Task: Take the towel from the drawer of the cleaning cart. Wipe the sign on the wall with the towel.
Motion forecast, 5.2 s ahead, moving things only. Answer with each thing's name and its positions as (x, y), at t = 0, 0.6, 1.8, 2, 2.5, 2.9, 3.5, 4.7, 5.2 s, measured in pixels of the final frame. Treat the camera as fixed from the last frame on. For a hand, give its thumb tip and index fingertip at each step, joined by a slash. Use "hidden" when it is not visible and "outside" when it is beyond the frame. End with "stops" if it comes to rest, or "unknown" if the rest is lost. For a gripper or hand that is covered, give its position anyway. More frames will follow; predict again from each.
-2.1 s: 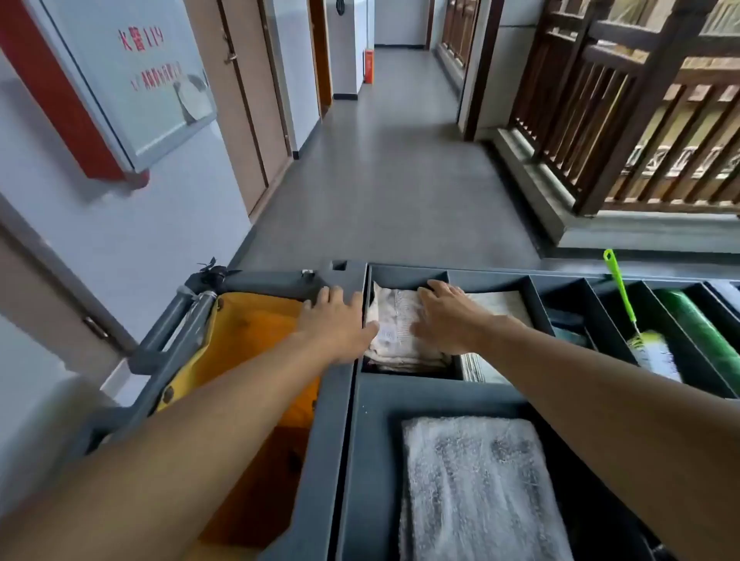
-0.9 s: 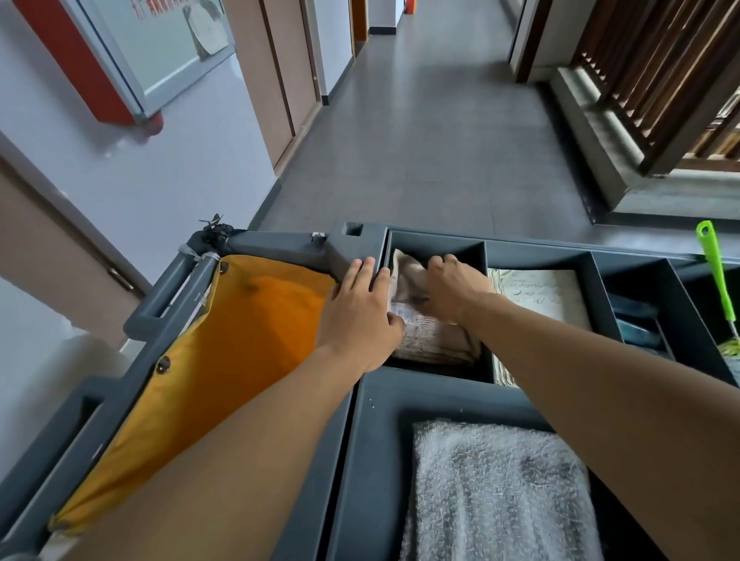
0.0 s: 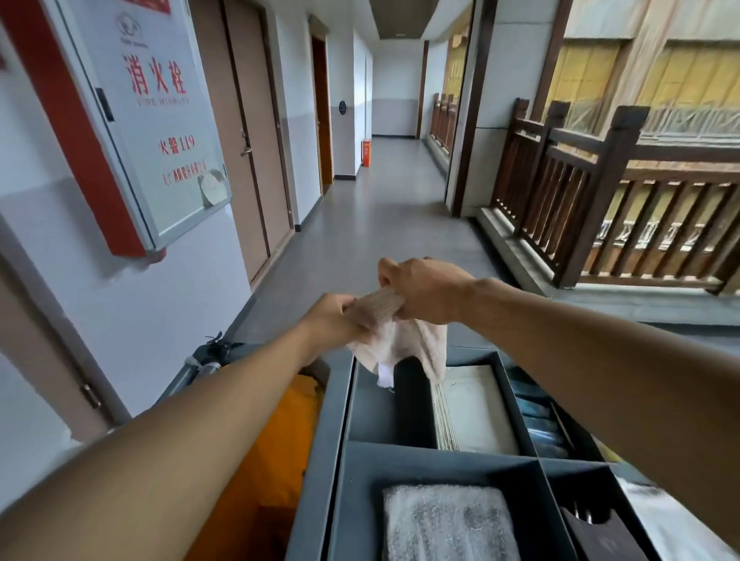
stained beige towel: (399, 333) (314, 262) hidden hidden hidden hidden hidden hidden hidden
left hand: (370, 338)/(372, 322) (269, 224)/(270, 210) unknown
right hand: (393, 315)/(388, 283) (293, 216)/(311, 191) unknown

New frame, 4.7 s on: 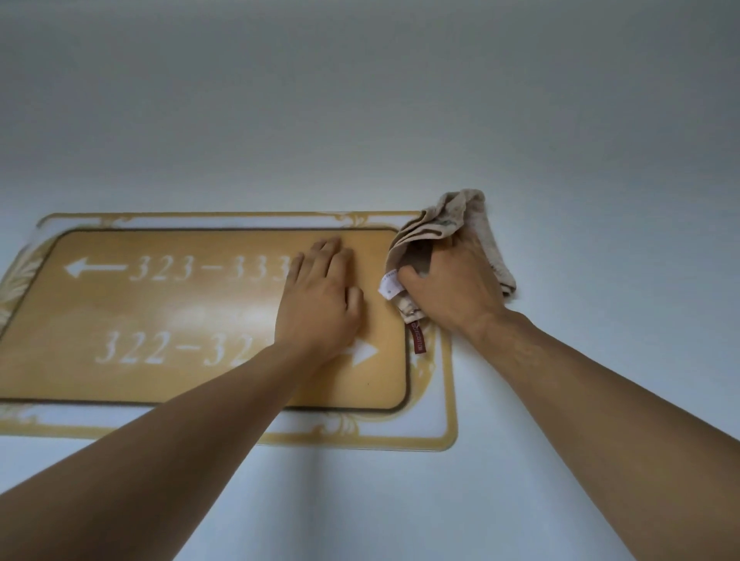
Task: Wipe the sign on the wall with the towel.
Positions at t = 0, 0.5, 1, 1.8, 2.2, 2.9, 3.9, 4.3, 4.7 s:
stained beige towel: (449, 257) (459, 331) (477, 463) (429, 502) (233, 501) outside outside outside outside
left hand: (351, 289)/(349, 255) (361, 314)/(346, 271) (355, 372)/(345, 320) (258, 432)/(275, 398) (129, 441)/(160, 387) outside outside outside outside
right hand: (403, 266)/(428, 225) (415, 353)/(429, 317) (426, 509)/(434, 434) outside/(355, 509) (146, 557)/(207, 465) outside outside outside outside

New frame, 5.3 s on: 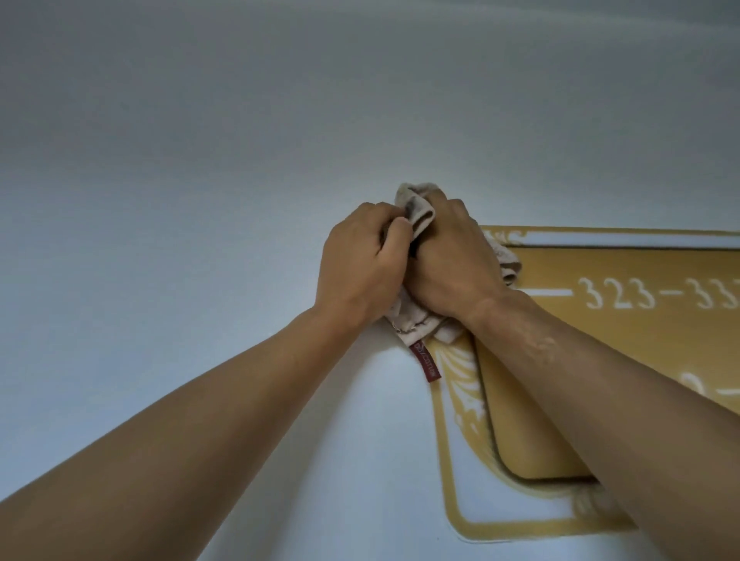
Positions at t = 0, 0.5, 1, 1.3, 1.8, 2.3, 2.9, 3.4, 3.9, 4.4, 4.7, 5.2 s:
stained beige towel: (445, 264) (441, 266) (441, 256) (432, 234) (446, 229) (446, 239) (540, 236) (706, 235) outside outside outside outside
left hand: (399, 220)/(409, 231) (390, 248)/(385, 217) (381, 225)/(395, 201) (372, 247)/(374, 201) (383, 267)/(374, 229) (390, 270)/(373, 236) (400, 258)/(378, 255) (418, 262)/(406, 285) (450, 287)/(422, 296) (616, 264)/(582, 259) (632, 261)/(593, 254) outside/(668, 299)
right hand: (398, 240)/(399, 215) (394, 248)/(410, 212) (396, 241)/(406, 210) (401, 214)/(409, 203) (391, 203)/(413, 214) (400, 216)/(412, 202) (504, 208)/(503, 207) (675, 208)/(663, 217) outside outside outside outside

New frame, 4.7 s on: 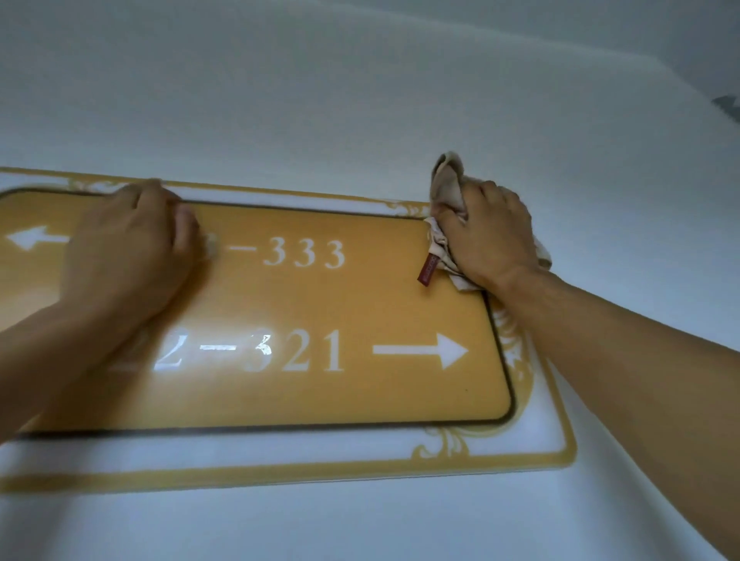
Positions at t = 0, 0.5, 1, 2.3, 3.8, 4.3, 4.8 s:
stained beige towel: (480, 229) (455, 259) (464, 284) (469, 299) (418, 256) (419, 352) (421, 340)
left hand: (186, 211)/(171, 207) (274, 297)/(242, 257) (337, 326)/(290, 273) (321, 337)/(289, 287) (319, 337)/(294, 297) (305, 334)/(288, 285) (298, 334)/(290, 296)
right hand: (440, 202)/(455, 189) (419, 278)/(435, 224) (422, 269)/(423, 235) (404, 306)/(411, 248) (366, 255)/(381, 206) (353, 363)/(369, 288) (347, 349)/(364, 279)

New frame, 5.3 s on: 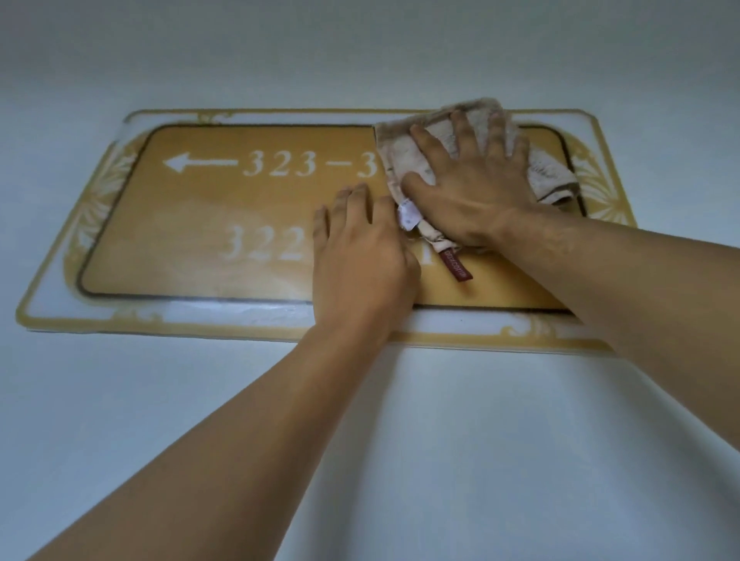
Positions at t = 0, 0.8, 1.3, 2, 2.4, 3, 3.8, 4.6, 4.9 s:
stained beige towel: (472, 171) (447, 121) (442, 159) (426, 236) (418, 253) (415, 184) (400, 129) (345, 270) (346, 277)
left hand: (387, 238)/(384, 207) (387, 236)/(383, 216) (337, 245)/(332, 211) (242, 237)/(262, 205) (225, 240)/(223, 199) (227, 243)/(225, 205) (225, 244)/(223, 206) (213, 253)/(220, 212) (175, 273)/(189, 211)
right hand: (406, 173)/(422, 122) (394, 124)/(405, 84) (389, 165)/(401, 117) (366, 243)/(383, 185) (358, 262)/(375, 200) (358, 181)/(380, 132) (348, 126)/(369, 90) (292, 276)/(317, 216) (289, 278)/(312, 221)

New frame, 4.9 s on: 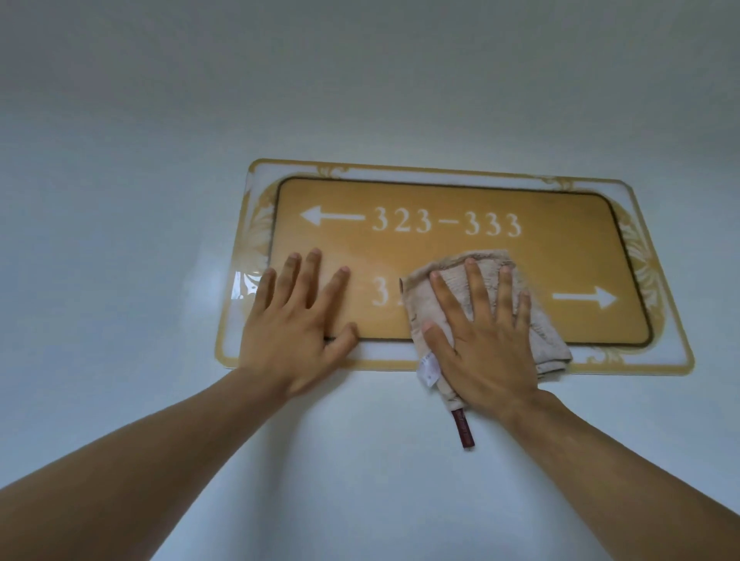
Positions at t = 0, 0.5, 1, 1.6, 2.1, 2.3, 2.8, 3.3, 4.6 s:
stained beige towel: (479, 322) (455, 253) (435, 175) (428, 183) (406, 254) (394, 302) (384, 309) (362, 211) (296, 294)
left hand: (350, 321)/(342, 265) (334, 262)/(308, 219) (332, 258)/(312, 219) (327, 259)/(310, 221) (314, 292)/(300, 244) (283, 324)/(274, 287) (202, 324)/(198, 285) (179, 308)/(205, 274) (182, 311)/(200, 276)
right hand: (432, 322)/(440, 274) (410, 248)/(423, 205) (389, 168)/(405, 138) (382, 182)/(403, 144) (360, 258)/(373, 213) (348, 312)/(361, 260) (336, 314)/(344, 264) (312, 209)/(325, 171) (248, 303)/(251, 252)

